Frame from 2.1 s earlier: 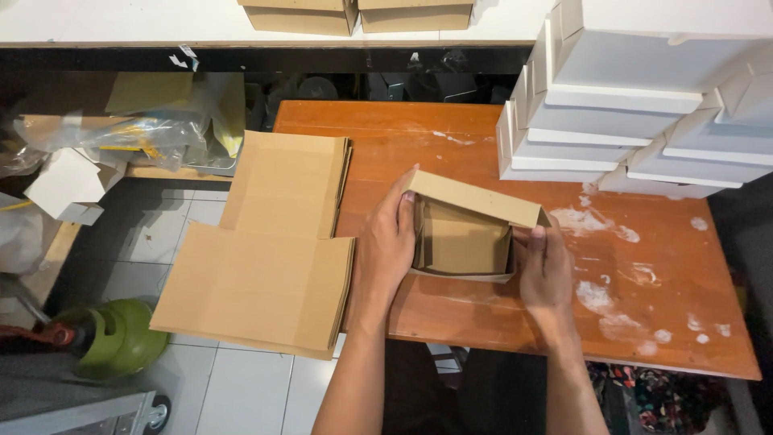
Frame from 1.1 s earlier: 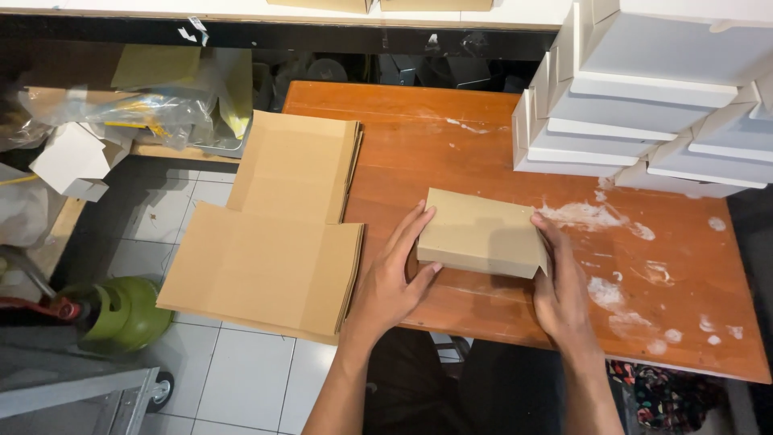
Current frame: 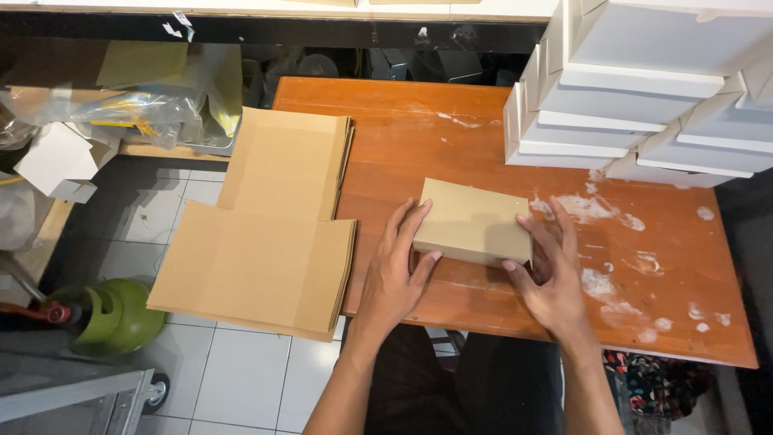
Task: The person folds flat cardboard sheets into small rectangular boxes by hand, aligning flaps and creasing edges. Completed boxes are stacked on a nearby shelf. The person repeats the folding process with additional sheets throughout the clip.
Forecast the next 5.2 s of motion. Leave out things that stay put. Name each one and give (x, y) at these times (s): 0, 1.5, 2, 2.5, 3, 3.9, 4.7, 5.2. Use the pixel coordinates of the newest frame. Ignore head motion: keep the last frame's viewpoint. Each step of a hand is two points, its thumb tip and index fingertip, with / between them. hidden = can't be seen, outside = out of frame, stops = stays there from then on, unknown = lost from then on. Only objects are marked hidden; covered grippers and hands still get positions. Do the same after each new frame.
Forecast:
small brown cardboard box: (473, 222) (469, 216) (469, 218) (470, 219) (476, 220) (489, 214) (478, 210) (473, 213)
left hand: (437, 256)/(430, 202) (439, 251)/(427, 200) (432, 253)/(437, 216) (440, 249)/(434, 213) (451, 253)/(442, 215) (456, 244)/(427, 193) (428, 239)/(429, 205) (433, 244)/(408, 205)
right hand: (510, 262)/(523, 219) (502, 261)/(533, 253) (503, 258)/(518, 262) (501, 258)/(513, 260) (509, 262)/(526, 255) (525, 259)/(522, 231) (507, 258)/(527, 222) (495, 268)/(518, 224)

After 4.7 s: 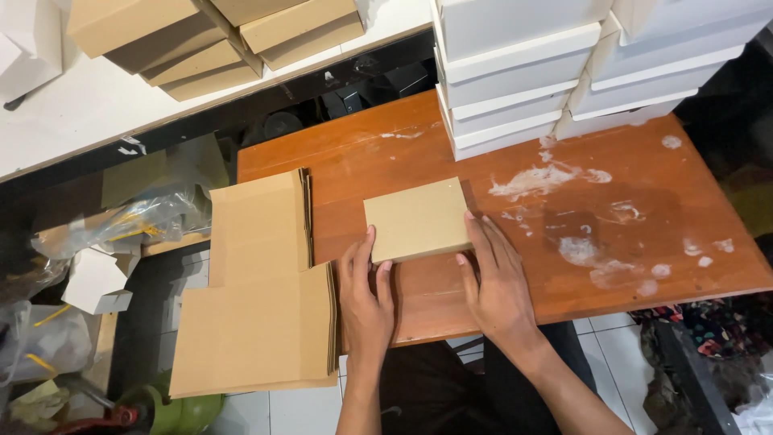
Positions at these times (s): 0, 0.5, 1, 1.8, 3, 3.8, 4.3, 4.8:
small brown cardboard box: (418, 221) (411, 227) (397, 257) (454, 284) (440, 230) (436, 228) (426, 223) (413, 223)
left hand: (381, 263)/(371, 232) (379, 269)/(353, 237) (355, 306)/(320, 279) (479, 374)/(426, 308) (392, 284)/(398, 238) (431, 280)/(430, 251) (420, 278)/(418, 241) (407, 269)/(405, 231)
right hand: (461, 257)/(467, 217) (448, 272)/(455, 223) (463, 296)/(469, 270) (523, 264)/(482, 244) (493, 230)/(500, 186) (457, 287)/(466, 238) (450, 265)/(447, 244) (443, 244)/(436, 228)

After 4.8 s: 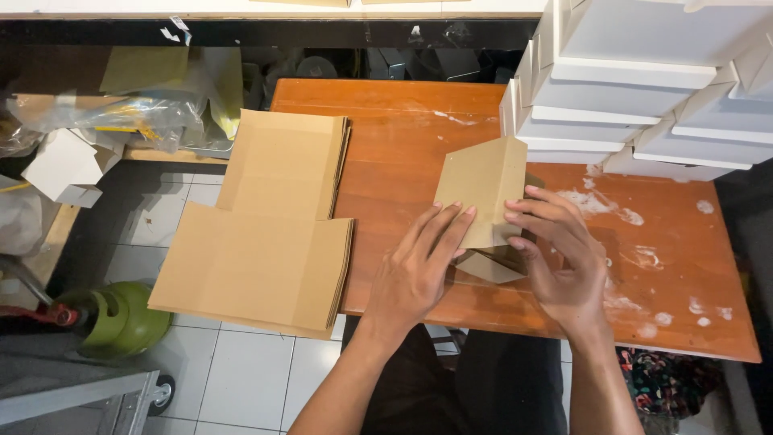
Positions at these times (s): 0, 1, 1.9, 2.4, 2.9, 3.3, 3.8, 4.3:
small brown cardboard box: (486, 205) (482, 208) (480, 203) (474, 212) (480, 223) (485, 238) (483, 222) (481, 215)
left hand: (465, 248)/(474, 211) (462, 261)/(479, 241) (415, 230)/(416, 195) (395, 222)/(400, 191) (426, 248)/(442, 217) (444, 291)/(462, 260) (438, 257)/(415, 210) (452, 264)/(440, 215)
right hand: (508, 234)/(507, 216) (518, 257)/(521, 225) (494, 275)/(494, 238) (507, 262)/(570, 197) (497, 257)/(538, 207) (501, 260)/(559, 208) (512, 255)/(538, 218) (527, 253)/(546, 220)

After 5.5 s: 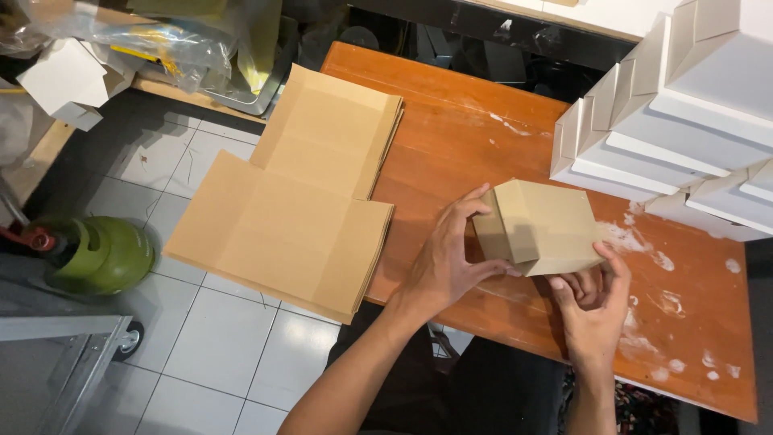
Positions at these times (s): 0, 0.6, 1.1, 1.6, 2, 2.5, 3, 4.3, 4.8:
small brown cardboard box: (539, 227) (529, 220) (536, 211) (542, 213) (541, 214) (540, 223) (557, 235) (558, 305) (537, 346)
left hand: (516, 271)/(491, 206) (496, 258)/(500, 200) (489, 236)/(504, 198) (491, 230)/(503, 203) (498, 240)/(503, 202) (536, 279)/(531, 214) (545, 287)/(534, 198) (533, 366)/(525, 308) (492, 338)/(464, 262)
right hand: (562, 276)/(598, 246) (559, 259)/(581, 230) (549, 270)/(580, 231) (558, 258)/(617, 193) (541, 267)/(590, 195) (534, 277)/(596, 218) (548, 280)/(575, 241) (598, 351)/(640, 303) (600, 380)/(647, 314)

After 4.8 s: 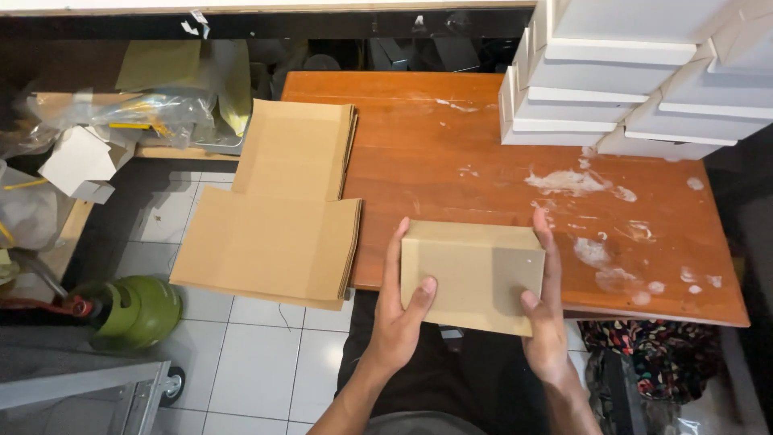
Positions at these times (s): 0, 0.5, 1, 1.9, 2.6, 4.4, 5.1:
small brown cardboard box: (472, 277) (461, 271) (448, 248) (447, 278) (443, 292) outside outside
left hand: (429, 276)/(405, 224) (418, 262)/(394, 220) (401, 262)/(378, 231) (395, 291)/(377, 246) (383, 275)/(379, 231) outside outside
right hand: (527, 292)/(557, 228) (529, 276)/(519, 233) (525, 271)/(531, 213) (510, 302)/(516, 242) (547, 306)/(544, 239) unknown

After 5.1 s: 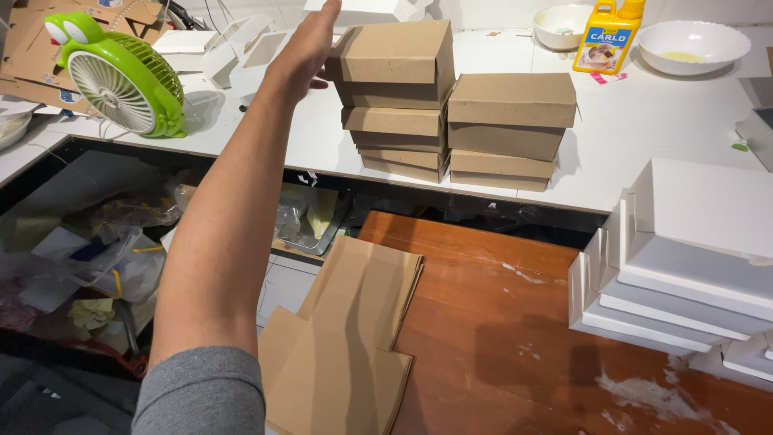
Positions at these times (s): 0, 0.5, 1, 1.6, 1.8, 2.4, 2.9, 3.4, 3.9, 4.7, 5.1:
flat brown cardboard sheet: (342, 338) (342, 338) (338, 342) (292, 347) (290, 350) outside outside outside outside outside outside
left hand: outside/(345, 20) (309, 252)/(306, 233) (265, 332)/(259, 341) (212, 341)/(210, 339) (178, 380)/(180, 368) outside outside (482, 332)/(478, 303) (485, 330)/(486, 324) (474, 316)/(492, 309) (478, 332)/(489, 322)

